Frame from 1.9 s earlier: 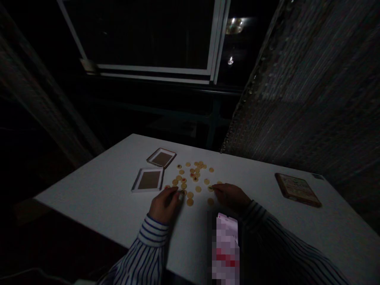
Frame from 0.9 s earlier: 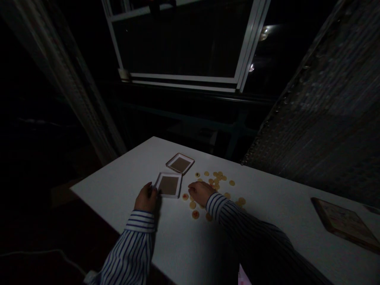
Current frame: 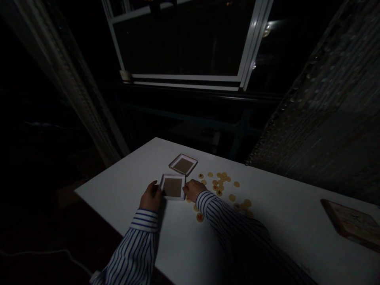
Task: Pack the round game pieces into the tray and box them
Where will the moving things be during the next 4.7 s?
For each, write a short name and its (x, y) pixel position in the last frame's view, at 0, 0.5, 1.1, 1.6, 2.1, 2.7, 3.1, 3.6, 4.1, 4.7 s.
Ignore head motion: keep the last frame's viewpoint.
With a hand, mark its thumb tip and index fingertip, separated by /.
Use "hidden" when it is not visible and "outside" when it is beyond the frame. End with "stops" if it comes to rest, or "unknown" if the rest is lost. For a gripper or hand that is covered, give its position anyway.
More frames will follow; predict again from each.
square white tray with brown base: (173, 187) (174, 182) (182, 179) (193, 179) (205, 179) (220, 182) (228, 183) (240, 186) (252, 189) (264, 195)
left hand: (160, 188)/(158, 181) (162, 188)/(159, 180) (170, 188)/(167, 179) (178, 188)/(176, 177) (191, 187)/(186, 177) (205, 188)/(199, 178) (214, 188)/(207, 178) (224, 190)/(218, 179) (236, 193)/(229, 182) (248, 199)/(242, 187)
right hand: (184, 187)/(186, 190) (188, 186)/(185, 186) (198, 184)/(196, 180) (208, 184)/(206, 179) (221, 185)/(218, 179) (234, 187)/(232, 181) (244, 192)/(241, 185) (257, 198)/(254, 190) (269, 204)/(266, 195) (284, 211)/(276, 201)

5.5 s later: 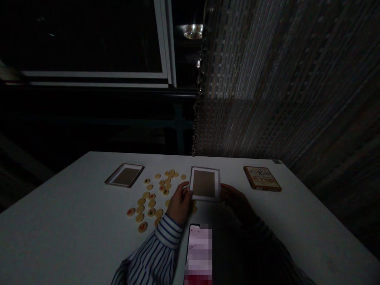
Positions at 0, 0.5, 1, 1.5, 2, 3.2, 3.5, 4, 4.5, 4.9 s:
square white tray with brown base: (204, 184) (208, 186) (209, 186) (209, 187) (212, 189) (217, 194) stops
left hand: (192, 191)/(190, 183) (195, 195)/(195, 185) (194, 198)/(193, 189) (196, 199)/(195, 190) (200, 204)/(198, 193) (202, 209)/(208, 203) (202, 209)/(208, 203) (204, 209)/(208, 204) (204, 206)/(207, 199) (188, 189)/(189, 183)
right hand: (222, 194)/(218, 185) (224, 198)/(220, 188) (225, 197)/(222, 187) (226, 197)/(222, 189) (229, 198)/(225, 190) (231, 210)/(227, 207) (232, 210)/(229, 209) (232, 210)/(230, 209) (232, 205)/(230, 200) (236, 197)/(234, 193)

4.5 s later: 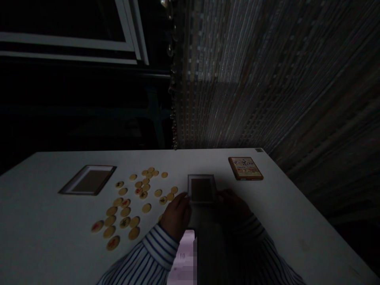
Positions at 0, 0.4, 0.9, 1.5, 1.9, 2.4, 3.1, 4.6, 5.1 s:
round wooden game piece with dark character: (163, 200) hidden hidden hidden hidden hidden hidden (164, 194) (172, 197)
left hand: (187, 206)/(191, 198) (167, 192)/(168, 185) (155, 193)/(156, 186) (158, 196)/(158, 189) (160, 198)/(163, 190) (164, 204)/(163, 195) (164, 204)/(165, 196) (163, 199)/(164, 191) (173, 201)/(174, 192)
right hand: (217, 200)/(214, 194) (221, 192)/(219, 188) (221, 191)/(218, 186) (200, 178)/(196, 176) (181, 177)/(178, 175) (175, 190)/(172, 187) (175, 193)/(174, 190) (188, 190)/(183, 187) (199, 196)/(194, 193)

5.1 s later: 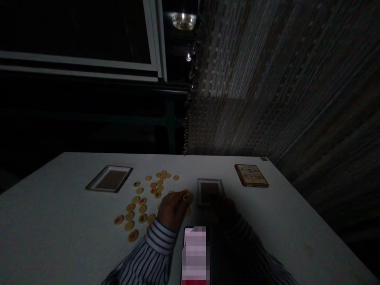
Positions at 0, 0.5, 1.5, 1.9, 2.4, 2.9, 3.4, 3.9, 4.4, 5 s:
round wooden game piece with dark character: (186, 197) (193, 202) (197, 210) hidden hidden hidden hidden hidden hidden hidden
left hand: (187, 201)/(187, 193) (197, 200)/(199, 194) (204, 207)/(205, 202) (202, 205)/(203, 200) (202, 203)/(206, 200) (202, 203)/(204, 199) (199, 204)/(201, 198) (199, 208)/(201, 204) stops
right hand: (210, 198)/(205, 195) (212, 200)/(208, 196) (209, 203)/(205, 202) (209, 202)/(204, 201) (210, 205)/(205, 200) (208, 206)/(206, 201) (215, 200)/(210, 196) (226, 200)/(223, 195) (223, 202)/(220, 198) (220, 200)/(220, 199)

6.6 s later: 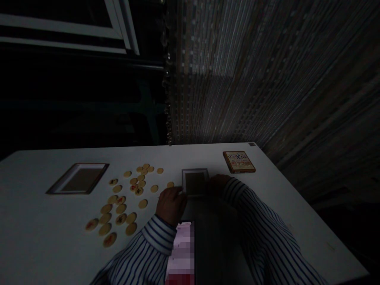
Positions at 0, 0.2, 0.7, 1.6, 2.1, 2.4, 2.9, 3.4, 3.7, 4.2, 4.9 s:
left hand: (185, 199)/(186, 196) (185, 198)/(186, 196) (186, 198)/(186, 196) (186, 198)/(186, 195) (186, 198)/(186, 195) (186, 198)/(186, 195) (183, 196)/(184, 192) (156, 188)/(157, 185) (136, 189)/(138, 185) (139, 193)/(136, 190) (141, 193)/(137, 191)
right hand: (209, 194)/(206, 192) (209, 193)/(207, 192) (209, 194)/(206, 191) (209, 189)/(207, 184) (209, 188)/(207, 185) (210, 188)/(208, 186) (207, 181)/(204, 178) (192, 180)/(191, 178) (179, 181)/(178, 178) (156, 191)/(156, 189) (156, 195)/(153, 191)

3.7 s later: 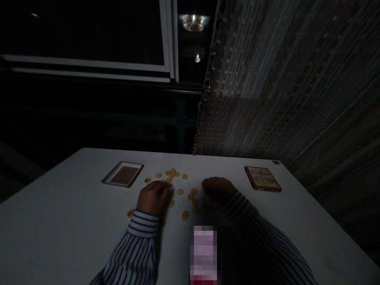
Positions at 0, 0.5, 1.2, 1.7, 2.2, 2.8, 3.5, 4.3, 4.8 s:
round wooden game piece with dark character: (167, 192) (167, 192) (168, 192) (168, 192) (168, 190) (170, 187) (178, 189) (196, 184) (203, 189)
left hand: (168, 189)/(169, 186) (167, 194)/(164, 191) (168, 194)/(164, 192) (168, 194)/(165, 191) (169, 192)/(165, 187) (171, 190)/(169, 184) (179, 192)/(177, 187) (196, 188)/(194, 182) (204, 193)/(202, 189)
right hand: (205, 187)/(203, 185) (184, 194)/(183, 192) (183, 198)/(180, 194) (183, 198)/(179, 194) (184, 198)/(180, 194) (187, 196)/(183, 191) (200, 194)/(197, 188) (212, 187)/(207, 181) (214, 187)/(211, 183)

